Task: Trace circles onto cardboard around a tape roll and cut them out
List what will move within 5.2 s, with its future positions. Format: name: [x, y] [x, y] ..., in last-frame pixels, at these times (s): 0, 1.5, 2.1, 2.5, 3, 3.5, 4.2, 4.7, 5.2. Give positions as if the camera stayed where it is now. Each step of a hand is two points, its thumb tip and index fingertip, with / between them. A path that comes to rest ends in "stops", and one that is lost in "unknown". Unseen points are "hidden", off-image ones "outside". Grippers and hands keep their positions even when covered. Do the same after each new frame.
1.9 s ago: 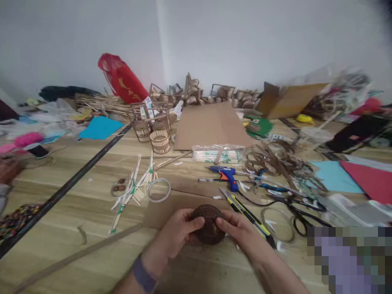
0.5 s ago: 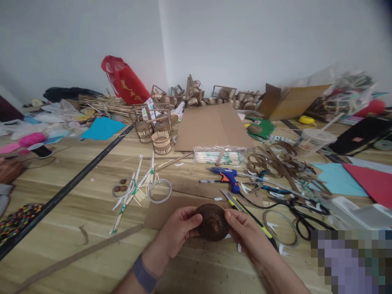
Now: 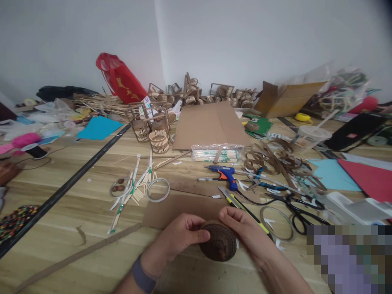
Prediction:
round dark brown coiled cardboard lid: [219, 241] [212, 219] [206, 209] [207, 214] [210, 218] [210, 226] [213, 221] [209, 213] [207, 210]
left hand: [215, 237]/[216, 239] [204, 214]/[209, 214] [198, 205]/[203, 206] [199, 205]/[203, 209] [203, 207]/[207, 214] [206, 211]/[211, 218] [206, 220]/[208, 220] [201, 210]/[203, 210] [202, 208]/[202, 209]
right hand: [217, 212]/[221, 225] [220, 206]/[214, 219] [220, 206]/[216, 219] [219, 208]/[216, 219] [220, 207]/[214, 218] [217, 211]/[216, 225] [227, 210]/[214, 215] [223, 205]/[213, 211] [218, 206]/[207, 207]

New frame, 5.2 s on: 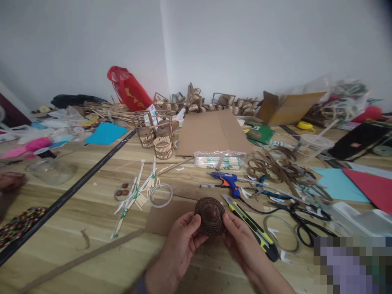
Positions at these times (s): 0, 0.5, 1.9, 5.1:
round dark brown coiled cardboard lid: [210, 216] [208, 222] [212, 220] [160, 136]
left hand: [205, 214]/[205, 216] [206, 215]/[209, 217] [208, 226]/[212, 219] [162, 134]/[156, 132]

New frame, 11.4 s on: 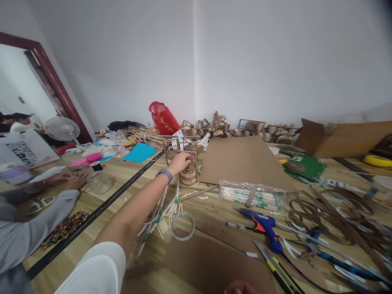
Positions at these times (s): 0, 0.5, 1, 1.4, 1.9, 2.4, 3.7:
blue hot glue gun with orange trigger: [263, 223] [263, 223] [263, 223] [263, 223] [263, 223] [264, 219] [206, 182]
left hand: [191, 152]/[191, 150] [194, 155]/[193, 152] [192, 160]/[190, 155] [188, 155]/[186, 152] [185, 154]/[183, 148] [179, 166]/[178, 161] [186, 169]/[186, 165]

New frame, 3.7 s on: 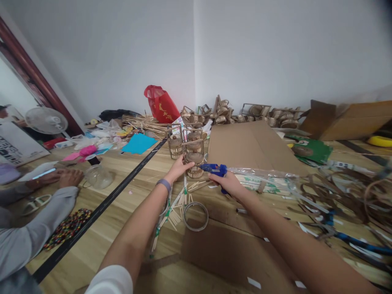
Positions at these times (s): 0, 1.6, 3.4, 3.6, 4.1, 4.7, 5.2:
blue hot glue gun with orange trigger: [217, 171] [209, 169] [208, 171] [208, 171] [208, 172] [218, 173] [251, 188]
right hand: [207, 174]/[209, 177] [199, 172]/[200, 171] [199, 172]/[201, 172] [200, 172]/[201, 172] [199, 173]/[201, 173] [207, 174]/[208, 175] [238, 187]/[242, 195]

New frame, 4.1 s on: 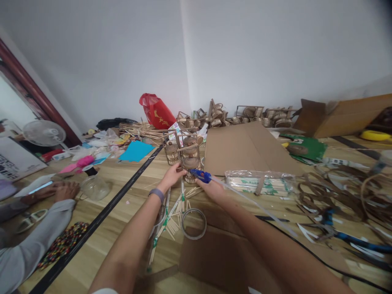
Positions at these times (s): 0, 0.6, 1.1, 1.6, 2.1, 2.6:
blue hot glue gun with orange trigger: [204, 176] [214, 177] [246, 191] [241, 196] [236, 200] [239, 203]
right hand: [195, 179]/[197, 178] [203, 179]/[204, 180] [234, 191]/[239, 199] unknown

